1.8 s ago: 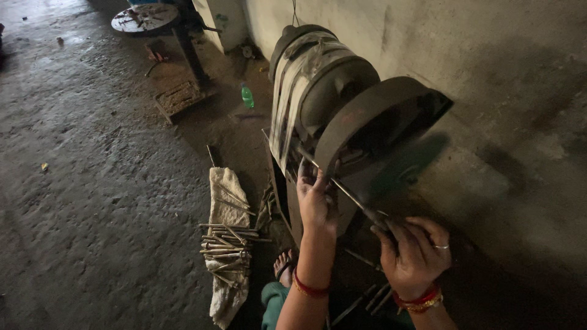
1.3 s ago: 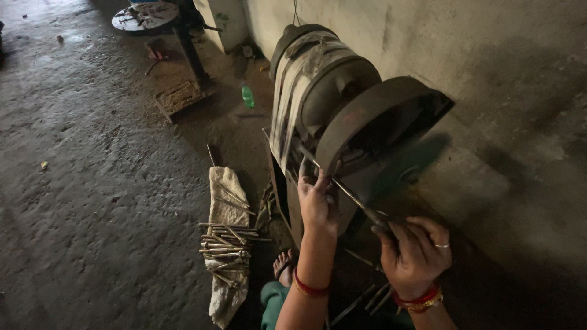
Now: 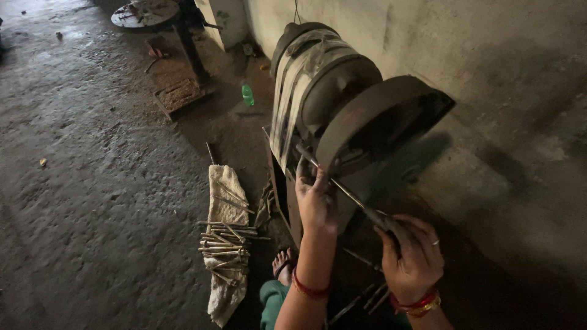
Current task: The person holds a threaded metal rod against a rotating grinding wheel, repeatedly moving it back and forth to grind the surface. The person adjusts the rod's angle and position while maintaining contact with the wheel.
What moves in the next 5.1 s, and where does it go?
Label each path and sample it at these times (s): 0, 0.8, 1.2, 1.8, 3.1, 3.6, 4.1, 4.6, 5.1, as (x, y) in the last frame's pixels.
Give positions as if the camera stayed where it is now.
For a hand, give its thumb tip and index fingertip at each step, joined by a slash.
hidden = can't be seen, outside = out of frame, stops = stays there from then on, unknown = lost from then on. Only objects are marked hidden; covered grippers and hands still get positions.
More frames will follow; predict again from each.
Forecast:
right hand: (380, 225)/(391, 218) (377, 223)/(391, 220) (377, 223)/(394, 222) (380, 224)/(395, 222) (381, 231)/(396, 227) stops

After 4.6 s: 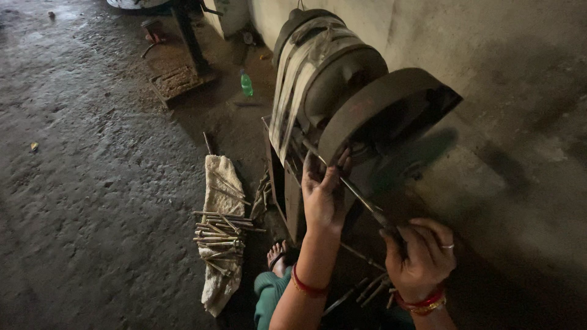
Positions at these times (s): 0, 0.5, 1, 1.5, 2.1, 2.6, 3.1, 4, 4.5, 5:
threaded metal rod: (356, 192) (356, 192) (356, 192) (357, 192) (355, 191) (353, 193) (356, 194) (357, 193) (357, 194) (374, 251)
left hand: (332, 167)/(317, 145) (335, 165)/(319, 143) (335, 164)/(320, 143) (333, 165)/(319, 144) (332, 167)/(316, 145) (330, 164)/(315, 144) (331, 167)/(316, 150) (331, 167)/(319, 150) (334, 165)/(320, 144) (306, 227)/(309, 207)
right hand: (384, 227)/(401, 226) (389, 227)/(401, 226) (389, 226)/(401, 230) (391, 227)/(402, 235) (395, 224)/(399, 242) (389, 227)/(400, 220) (384, 224)/(398, 219) (384, 226)/(400, 220) (388, 225)/(399, 222) (456, 278)/(442, 295)

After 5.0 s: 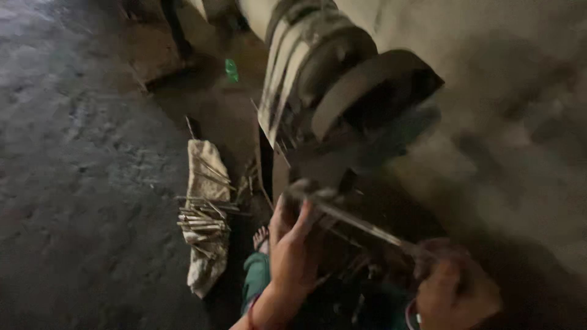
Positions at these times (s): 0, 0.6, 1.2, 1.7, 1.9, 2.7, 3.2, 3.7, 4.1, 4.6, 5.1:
threaded metal rod: (369, 228) outside outside (383, 249) (398, 227) (384, 205) (382, 207) (381, 209) (387, 212) stops
left hand: (305, 206)/(307, 187) outside outside (387, 277)/(395, 261) (380, 222)/(395, 214) (389, 203)/(403, 190) (387, 209)/(385, 192) (387, 210)/(395, 193) (394, 208)/(404, 194) (399, 209)/(407, 196) (396, 207)/(406, 201)
right hand: (444, 251)/(430, 268) outside outside (398, 269)/(408, 256) (407, 246)/(414, 229) (407, 254)/(407, 217) (386, 243)/(381, 205) (388, 238)/(387, 204) (392, 251)/(394, 218) (407, 251)/(410, 225) (404, 254)/(404, 223)

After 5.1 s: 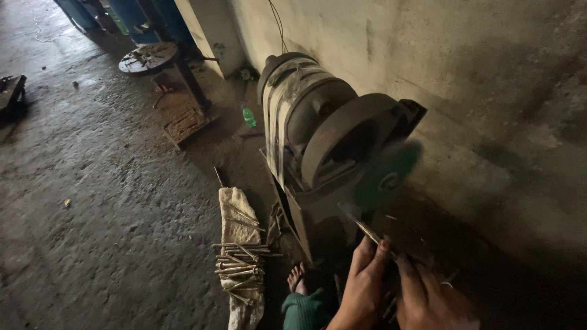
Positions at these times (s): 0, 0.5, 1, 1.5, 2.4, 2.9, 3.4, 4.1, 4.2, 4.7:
threaded metal rod: (380, 242) (375, 238) (375, 236) (378, 242) (381, 246) (383, 248) (382, 249) stops
left hand: (384, 239)/(396, 231) (379, 235)/(390, 225) (377, 232)/(389, 221) (381, 239)/(392, 226) (385, 246)/(394, 231) (388, 247)/(398, 236) (387, 247)/(395, 235) (388, 250)/(391, 228) (387, 251)/(394, 231) (389, 255)/(390, 235)
right hand: (406, 285)/(403, 252) (401, 278)/(398, 246) (397, 283)/(395, 245) (404, 283)/(399, 250) (403, 288)/(408, 262) (397, 292)/(406, 262) (409, 291)/(407, 258) (407, 292)/(409, 267) (403, 290)/(405, 266) (398, 297)/(407, 286)

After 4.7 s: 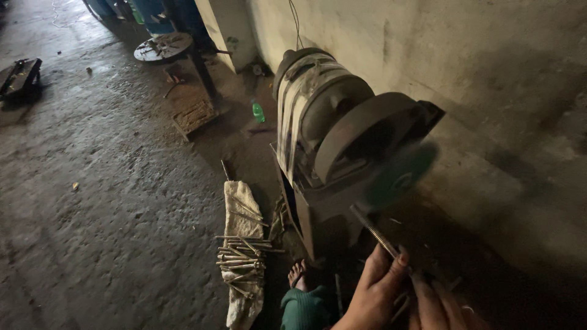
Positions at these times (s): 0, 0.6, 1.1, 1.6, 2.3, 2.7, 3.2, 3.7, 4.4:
left hand: (400, 254)/(401, 235) (401, 253)/(403, 233) (397, 238)/(403, 225) (396, 239)/(403, 226) (404, 249)/(409, 234) (407, 248)/(415, 236) (406, 251)/(412, 235) stops
right hand: (406, 297)/(416, 287) (414, 291)/(417, 273) (404, 294)/(405, 263) (400, 293)/(406, 260) (409, 298)/(412, 271) (412, 299)/(415, 272) (415, 301)/(417, 276) (413, 299)/(418, 272) (423, 286)/(421, 261)

